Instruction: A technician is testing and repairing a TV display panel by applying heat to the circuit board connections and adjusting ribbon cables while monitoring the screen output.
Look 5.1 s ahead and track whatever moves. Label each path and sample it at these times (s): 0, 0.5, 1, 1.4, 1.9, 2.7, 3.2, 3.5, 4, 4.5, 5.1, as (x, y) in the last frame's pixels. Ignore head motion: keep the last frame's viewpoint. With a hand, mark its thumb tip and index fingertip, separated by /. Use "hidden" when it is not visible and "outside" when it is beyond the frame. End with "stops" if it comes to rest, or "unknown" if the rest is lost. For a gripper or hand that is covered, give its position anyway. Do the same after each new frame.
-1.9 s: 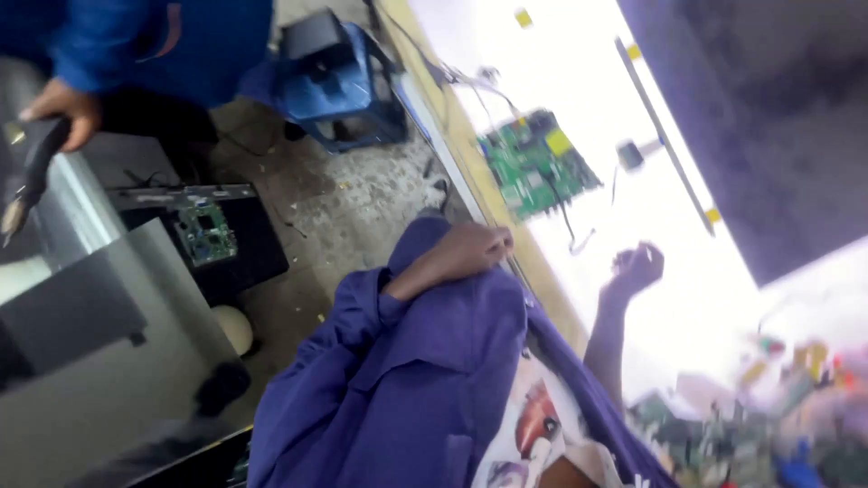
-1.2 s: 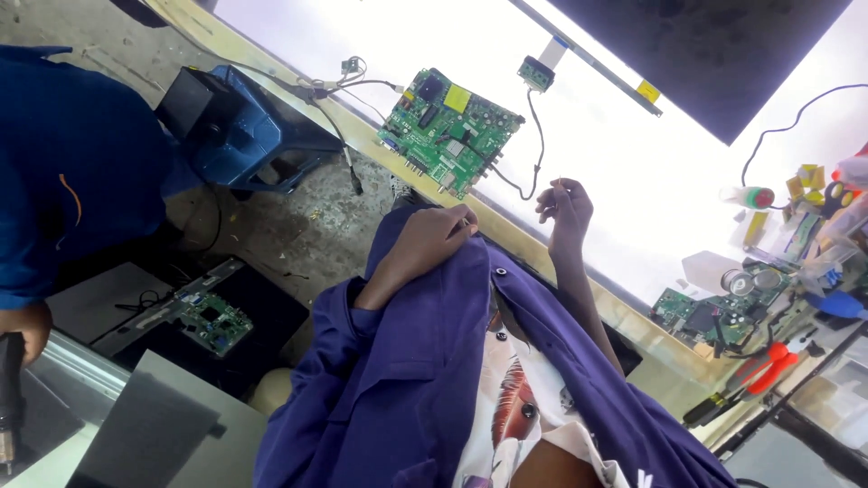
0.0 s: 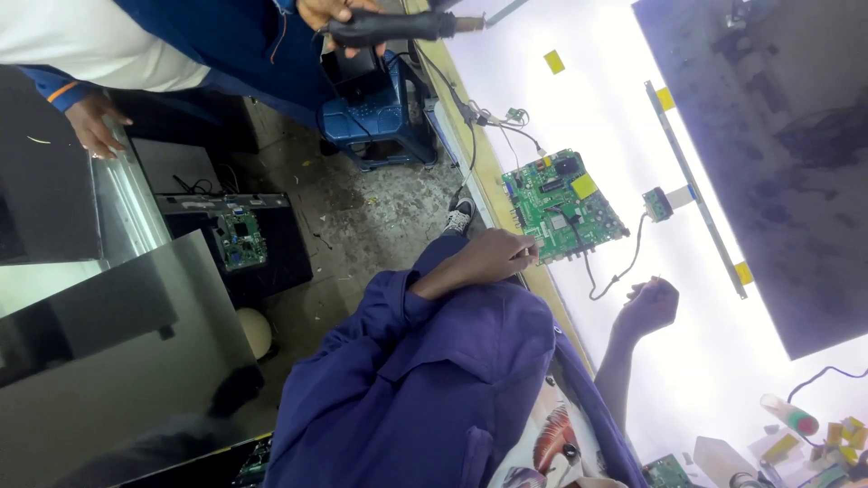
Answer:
black hot air gun: (400, 26) (400, 26) (400, 26) (400, 26) (400, 26) (360, 97) (337, 87) (263, 38) outside (651, 51) (643, 56)
left hand: (530, 260)/(532, 258) (509, 247)/(507, 251) (455, 218)/(455, 227) (381, 179)/(382, 179) (359, 123)/(350, 101) (335, 101)/(341, 96) (326, 100)/(323, 84) (280, 57)/(269, 66) (435, 40)/(410, 2) (621, 71)/(612, 52) (620, 69)/(620, 44)
right hand: (657, 282)/(653, 280) (655, 283)/(650, 277) (661, 282)/(657, 277) (660, 286)/(660, 280) (646, 280)/(645, 278) (652, 275)/(651, 278) (649, 275)/(648, 277) (652, 273)/(650, 277) (670, 277)/(666, 278) (694, 216)/(688, 202) (692, 115)/(690, 116)

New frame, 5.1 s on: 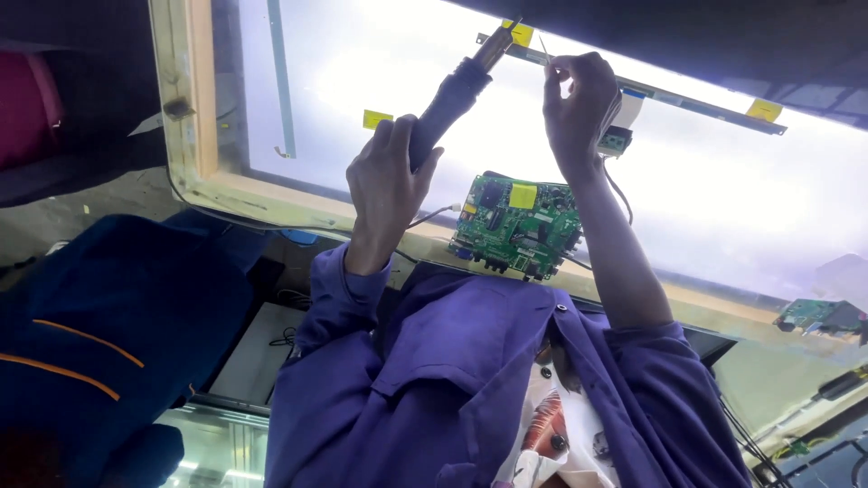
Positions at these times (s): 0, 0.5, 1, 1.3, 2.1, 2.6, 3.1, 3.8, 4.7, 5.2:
black hot air gun: (446, 107) (456, 111) (446, 118) (461, 125) (467, 170) (433, 110) (428, 92) (437, 83) stops
thin metal needle: (544, 47) (540, 60) (542, 58) (506, 142) (516, 127) (523, 117) (543, 45) (536, 50) stops
left hand: (440, 145)/(413, 127) (444, 159)/(424, 135) (427, 171)/(410, 138) (451, 181)/(417, 142) (459, 236)/(401, 175) (399, 165)/(363, 130) (403, 140)/(336, 125) (413, 123)/(381, 99) (420, 115)/(388, 96) (420, 110)/(388, 91)
right hand: (557, 60)/(555, 70) (543, 71)/(543, 68) (556, 65)/(548, 67) (504, 147)/(494, 146) (475, 172)/(451, 150) (531, 136)/(516, 132) (557, 54)/(554, 63) (544, 58)/(544, 64) stops

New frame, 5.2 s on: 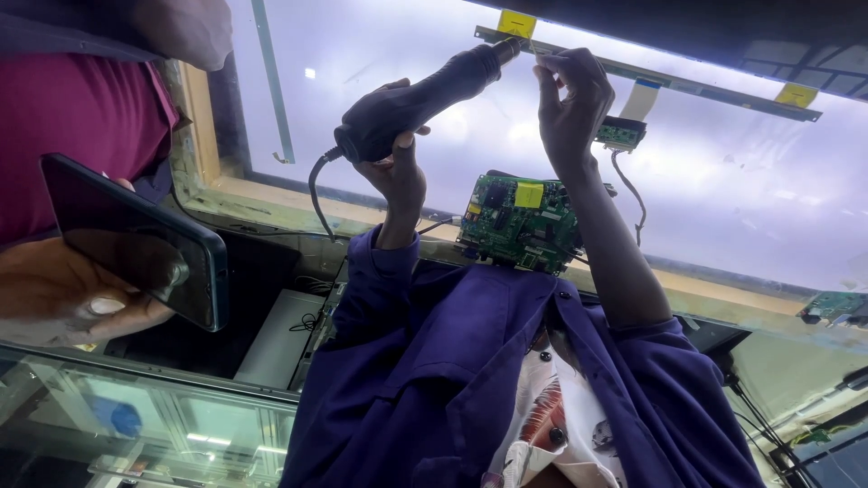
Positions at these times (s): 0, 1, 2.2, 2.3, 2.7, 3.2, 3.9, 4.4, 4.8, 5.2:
thin metal needle: (532, 52) (532, 54) (527, 56) (527, 56) (528, 54) (524, 55) (522, 54) (518, 55) stops
left hand: (409, 125)/(377, 106) (408, 127)/(378, 105) (407, 126)/(372, 105) (407, 126)/(374, 104) (403, 126)/(370, 105) (404, 125)/(371, 105) (401, 124)/(368, 104) (401, 125)/(370, 105) (397, 127)/(360, 112) (398, 126)/(360, 110)
right hand: (540, 61)/(538, 63) (539, 63)/(536, 67) (535, 64)/(531, 70) (534, 63)/(531, 71) (537, 63)/(533, 67) (528, 65)/(526, 70) (527, 63)/(524, 65) (525, 65)/(523, 71) (526, 63)/(523, 65) (518, 66)/(516, 68)

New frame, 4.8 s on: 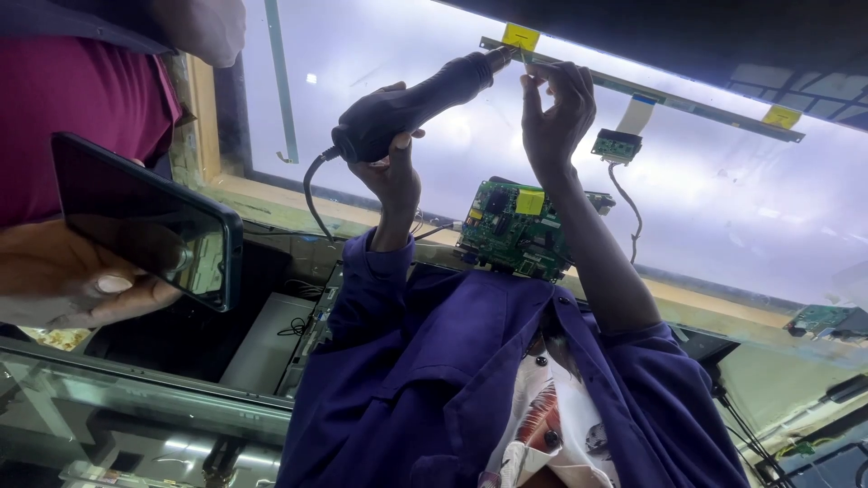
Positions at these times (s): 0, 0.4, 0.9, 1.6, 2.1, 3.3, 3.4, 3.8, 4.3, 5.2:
black hot air gun: (420, 106) (418, 105) (416, 105) (414, 104) (409, 103) (405, 105) (406, 105) (404, 107) (402, 107) (400, 113)
thin metal needle: (523, 62) (519, 64) (517, 63) (514, 63) (512, 63) (509, 61) stops
left hand: (405, 129)/(369, 113) (405, 128)/(368, 112) (402, 129)/(367, 109) (400, 128)/(366, 108) (396, 125)/(360, 109) (392, 130)/(356, 114) (394, 131)/(359, 112) (395, 129)/(363, 107) (390, 131)/(361, 110) (387, 138)/(357, 114)

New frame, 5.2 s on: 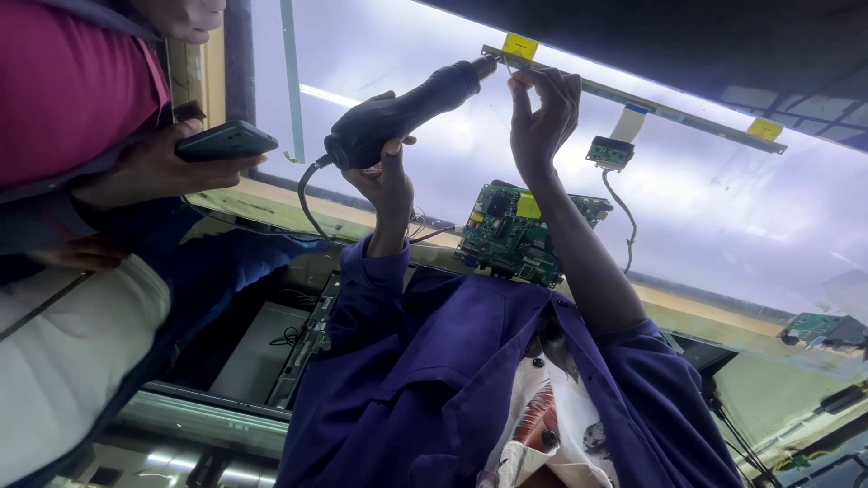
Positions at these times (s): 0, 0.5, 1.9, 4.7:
black hot air gun: (410, 113) (403, 147) (331, 368) (277, 254)
thin metal needle: (509, 69) (508, 75) (578, 162) hidden
left hand: (396, 135)/(368, 113) (387, 157)/(378, 138) (284, 349)/(291, 318) (322, 225)/(315, 224)
right hand: (520, 76)/(515, 81) (519, 78)/(514, 84) (585, 167)/(585, 172) (737, 200)/(740, 228)

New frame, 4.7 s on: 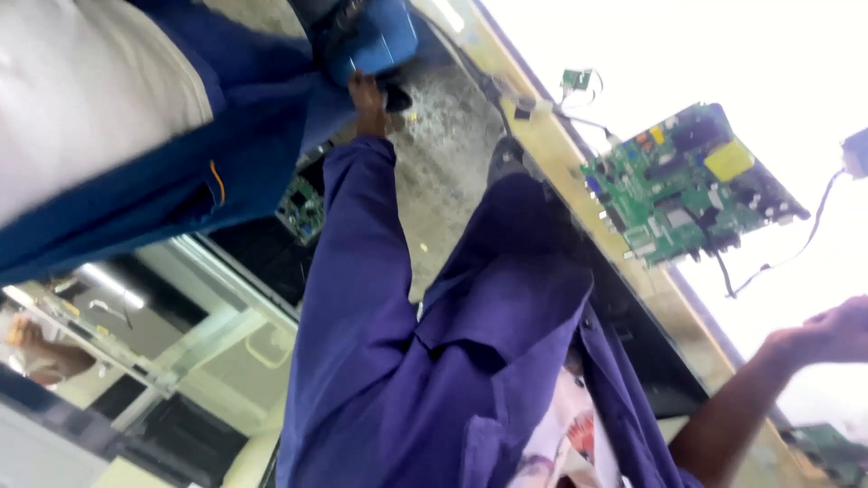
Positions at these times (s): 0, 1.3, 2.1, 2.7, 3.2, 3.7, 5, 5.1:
thin cable with white connector: (591, 125) (542, 130) (585, 108) (590, 112) (589, 115) (592, 117) (609, 141) (609, 141)
left hand: (372, 61)/(363, 57) (538, 117)/(522, 123) (592, 95)/(586, 100) (594, 102)/(586, 105) (597, 97)/(587, 104) (601, 95)/(593, 100) (592, 136)/(606, 122) (577, 142)/(591, 130)
right hand: (855, 311)/(843, 340) (757, 291)/(750, 296) (640, 187)/(685, 166) (637, 185)/(675, 166) (632, 182)/(673, 185) (635, 180)/(671, 198) (641, 185)/(676, 188) (639, 189)/(676, 189)

